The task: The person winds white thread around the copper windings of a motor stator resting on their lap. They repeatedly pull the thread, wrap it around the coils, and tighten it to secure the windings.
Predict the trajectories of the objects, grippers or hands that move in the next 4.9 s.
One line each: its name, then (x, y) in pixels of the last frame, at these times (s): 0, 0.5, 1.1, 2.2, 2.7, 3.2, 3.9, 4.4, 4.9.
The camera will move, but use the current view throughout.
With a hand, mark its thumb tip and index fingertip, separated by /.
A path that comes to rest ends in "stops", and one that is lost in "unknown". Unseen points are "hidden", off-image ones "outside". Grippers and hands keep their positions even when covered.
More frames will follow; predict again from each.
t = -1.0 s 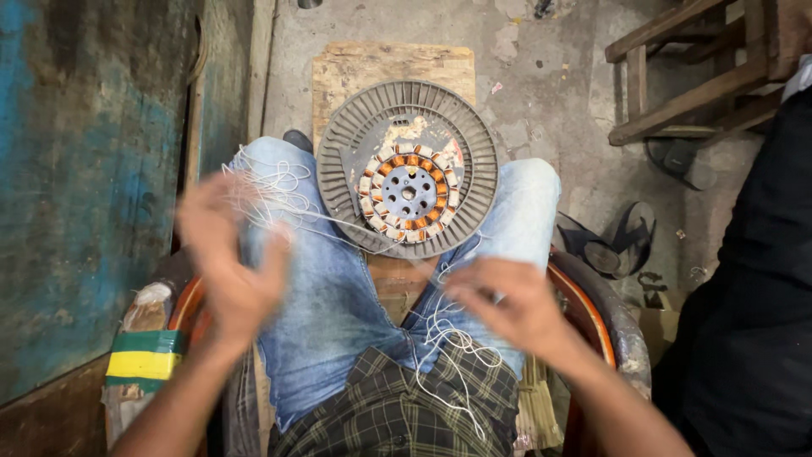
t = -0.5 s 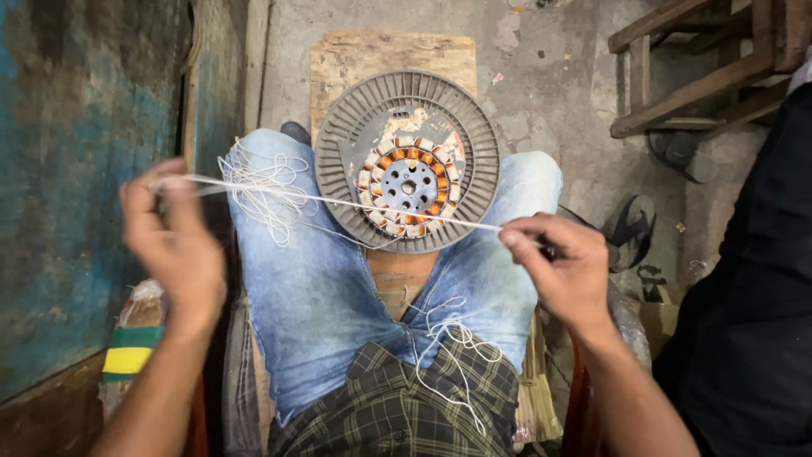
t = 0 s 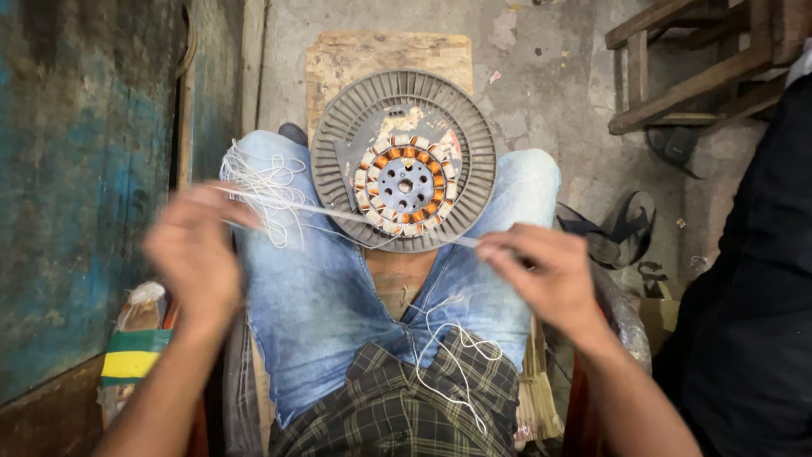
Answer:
white thread: (355, 218) (394, 282) (409, 320) (377, 223) (373, 242) (374, 202) (435, 305) (407, 282) (385, 276)
left hand: (231, 200)/(248, 211) (340, 282)/(359, 280) (389, 329)/(401, 296) (297, 242)/(250, 200) (282, 238)/(303, 231) (196, 203)/(223, 208) (382, 364)/(377, 357) (402, 308)/(409, 260) (387, 212)/(390, 201)
right hand: (482, 258)/(480, 249) (450, 297)/(443, 289) (431, 324)/(423, 317) (455, 281)/(452, 270) (458, 277)/(455, 264) (525, 202)/(527, 194) (581, 176)/(583, 161) (439, 285)/(432, 275) (439, 237)/(443, 224)

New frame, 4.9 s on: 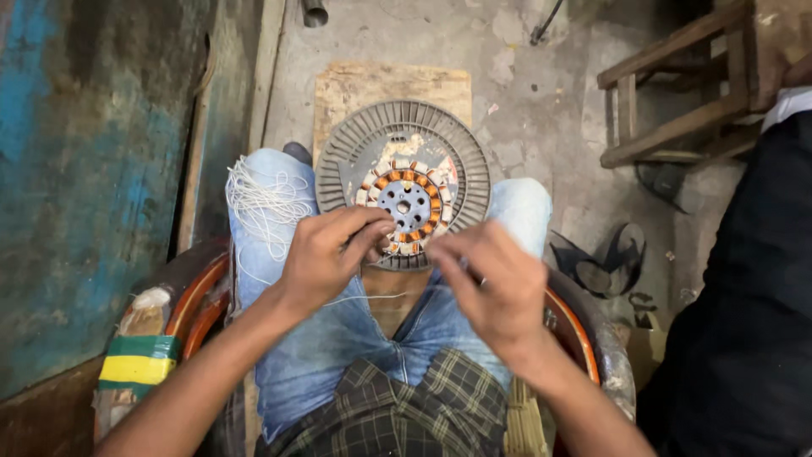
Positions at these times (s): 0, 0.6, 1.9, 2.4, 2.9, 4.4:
white thread: (381, 294) (403, 245) (404, 232) (398, 229) (400, 234) (373, 328)
left hand: (384, 234)/(387, 224) (390, 243)/(384, 240) (389, 255)/(379, 249) (384, 248)/(377, 242) (386, 249)/(379, 241) (403, 298)/(403, 290)
right hand: (433, 258)/(436, 246) (419, 259)/(418, 239) (427, 231)/(433, 227) (420, 214)/(422, 207) (418, 206)/(423, 200) (367, 383)/(359, 362)

